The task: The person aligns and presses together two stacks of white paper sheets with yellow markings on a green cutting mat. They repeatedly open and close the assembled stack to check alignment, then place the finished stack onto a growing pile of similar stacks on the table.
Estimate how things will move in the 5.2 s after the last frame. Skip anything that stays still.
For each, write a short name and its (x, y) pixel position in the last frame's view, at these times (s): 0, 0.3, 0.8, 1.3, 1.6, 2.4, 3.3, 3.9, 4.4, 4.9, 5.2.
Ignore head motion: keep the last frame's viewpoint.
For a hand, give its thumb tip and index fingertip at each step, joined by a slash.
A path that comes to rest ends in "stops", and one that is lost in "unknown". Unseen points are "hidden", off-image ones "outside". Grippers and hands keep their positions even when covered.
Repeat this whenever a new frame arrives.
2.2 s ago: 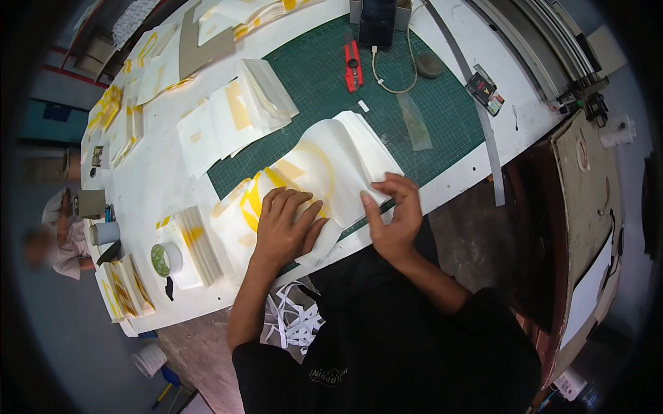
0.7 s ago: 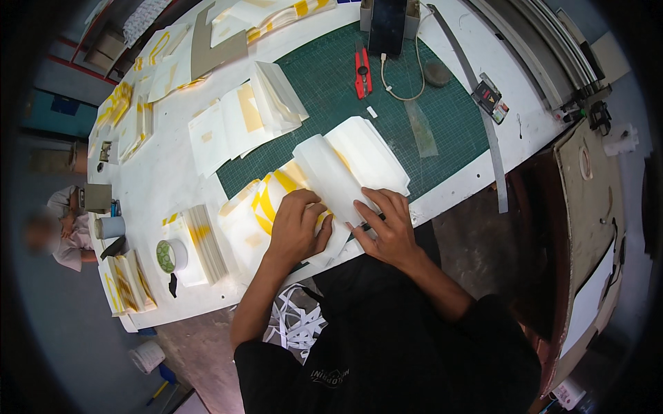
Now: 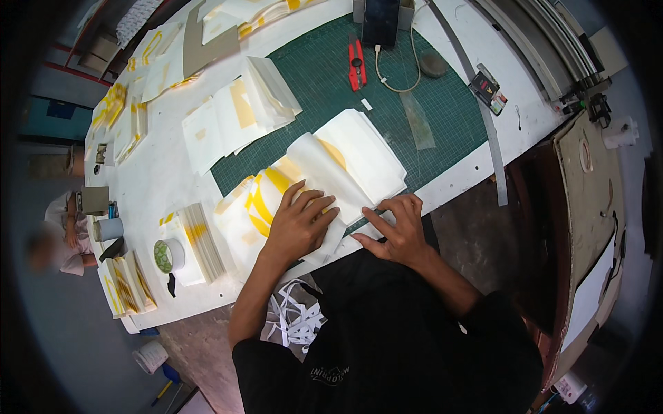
stack of white sheets with yellow markings: (316, 176) (316, 176) (317, 176) (317, 175) (315, 177) (315, 174) (299, 190) (311, 181) stops
left hand: (322, 223)/(335, 211) (322, 222)/(335, 212) (322, 222)/(338, 209) (321, 221)/(340, 208) (321, 222)/(340, 208) (322, 221)/(337, 204) (304, 217)/(302, 205) (314, 224)/(327, 208) (326, 230)/(339, 209) (338, 231)/(337, 212) (337, 230)/(339, 209)
right hand: (357, 237)/(366, 210) (358, 235)/(370, 208) (361, 233)/(373, 205) (364, 232)/(375, 204) (362, 226)/(370, 197) (357, 203)/(370, 193) (373, 195)/(391, 176) (366, 206)/(380, 189) (363, 226)/(355, 214) (379, 230)/(372, 213) (374, 224)/(371, 206)

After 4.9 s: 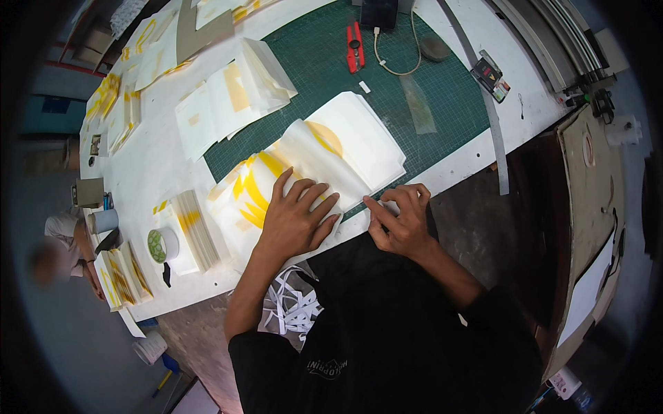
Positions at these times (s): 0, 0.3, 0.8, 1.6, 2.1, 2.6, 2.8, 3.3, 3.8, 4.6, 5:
left hand: (335, 217)/(334, 197) (334, 216)/(336, 194) (335, 215)/(337, 192) (334, 214)/(336, 191) (334, 214)/(336, 192) (334, 213)/(337, 191) (335, 214)/(337, 190) (334, 212)/(337, 189) (334, 212)/(339, 189) (312, 219)/(306, 208) (307, 218)/(311, 198)
right hand: (377, 216)/(370, 199) (373, 211)/(369, 191) (374, 209)/(372, 189) (374, 211)/(370, 190) (370, 213)/(368, 191) (373, 210)/(371, 189) (375, 209)/(372, 188) (370, 203)/(369, 180) (323, 122)/(324, 111) (353, 216)/(352, 195) (378, 171)/(391, 154)

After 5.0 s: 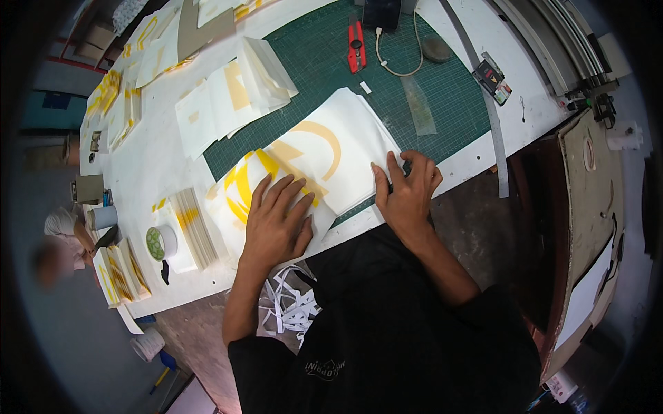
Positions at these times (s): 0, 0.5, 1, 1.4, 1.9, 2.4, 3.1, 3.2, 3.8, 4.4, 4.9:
left hand: (306, 218)/(310, 198) (308, 223)/(329, 192) (309, 226)/(325, 201) (318, 220)/(327, 179) (318, 219)/(332, 180) (332, 218)/(336, 192) stops
right hand: (378, 171)/(390, 155) (350, 219)/(344, 194) (355, 213)/(354, 187) (362, 201)/(365, 182) (358, 203)/(350, 179) (358, 219)/(361, 195) (359, 217)/(366, 191) (358, 218)/(366, 191) (362, 215)/(369, 189) stops

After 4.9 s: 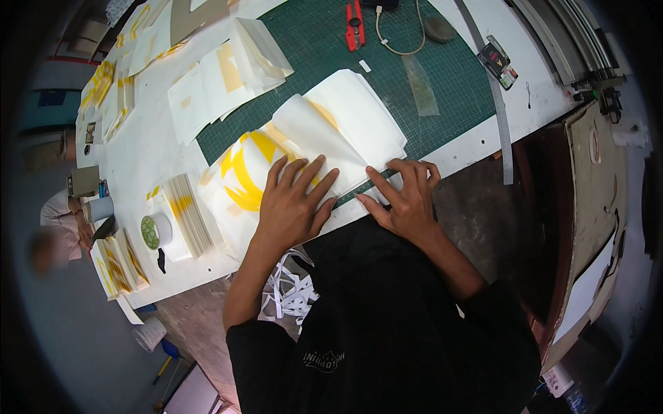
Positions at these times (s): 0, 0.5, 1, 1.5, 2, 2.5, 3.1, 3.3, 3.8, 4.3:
stack of white sheets with yellow markings: (307, 142) (301, 141) (301, 142) (286, 161) (300, 157) (302, 155) (301, 154) (300, 154) (290, 161) (285, 161)
left hand: (331, 198)/(335, 171) (329, 198)/(334, 171) (331, 199)/(328, 166) (288, 204)/(285, 174) (290, 202)/(296, 173) (293, 203)/(297, 174) (293, 203)/(297, 174) (293, 203)/(297, 174) (279, 202)/(274, 180) (303, 197)/(301, 183)
right hand: (362, 198)/(372, 169) (294, 105)/(308, 86) (351, 175)/(358, 167) (320, 216)/(317, 214) (348, 189)/(356, 148) (387, 147)/(392, 148) (391, 151)/(394, 153) (392, 152)/(393, 152) (341, 207)/(337, 198) (288, 275)/(281, 265)

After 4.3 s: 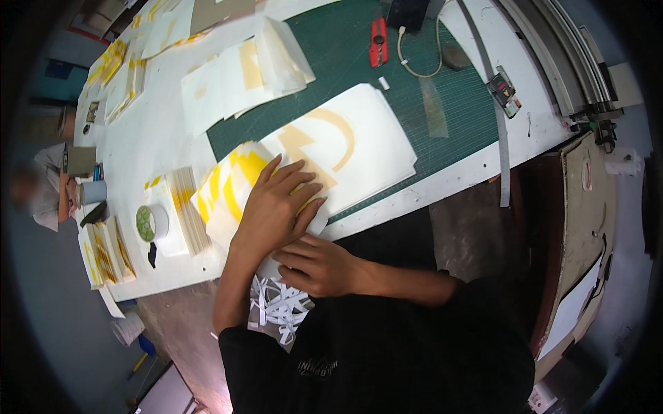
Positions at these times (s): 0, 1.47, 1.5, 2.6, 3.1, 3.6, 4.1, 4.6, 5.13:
stack of white sheets with yellow markings: (300, 166) (297, 154) (297, 152) (320, 154) (318, 153) stops
left hand: (315, 203)/(314, 190) (313, 197)/(312, 182) (312, 197)/(313, 180) (333, 204)/(339, 181) (331, 203)/(334, 180) (338, 203)/(336, 176) (341, 202)/(340, 173) (342, 201)/(342, 172) (341, 211)/(353, 183)
right hand: (291, 280)/(284, 269) (346, 204)/(349, 182) (343, 206)/(348, 184) (362, 209)/(371, 187) (345, 200)/(353, 170) (350, 193)/(360, 165) (353, 192)/(364, 163) (355, 192)/(368, 161) (362, 218)/(369, 163)

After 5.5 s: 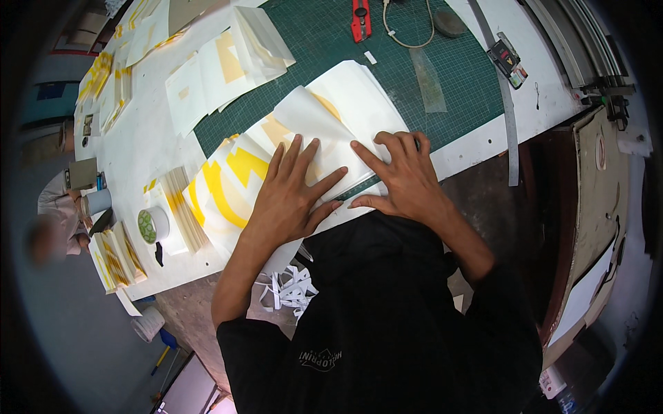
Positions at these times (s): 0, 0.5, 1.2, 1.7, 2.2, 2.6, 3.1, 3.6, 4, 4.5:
stack of white sheets with yellow markings: (300, 138) (301, 137) (293, 138) (287, 137) (282, 161) (250, 186) (259, 186) (255, 185) (263, 180) (264, 182)
left hand: (335, 201)/(345, 170) (335, 200)/(344, 169) (338, 202)/(344, 172) (342, 203)/(344, 170) (283, 184)/(278, 160) (215, 256)/(200, 252) (259, 244)/(228, 229) (316, 205)/(258, 185) (340, 182)/(297, 146) (222, 262)/(208, 262)

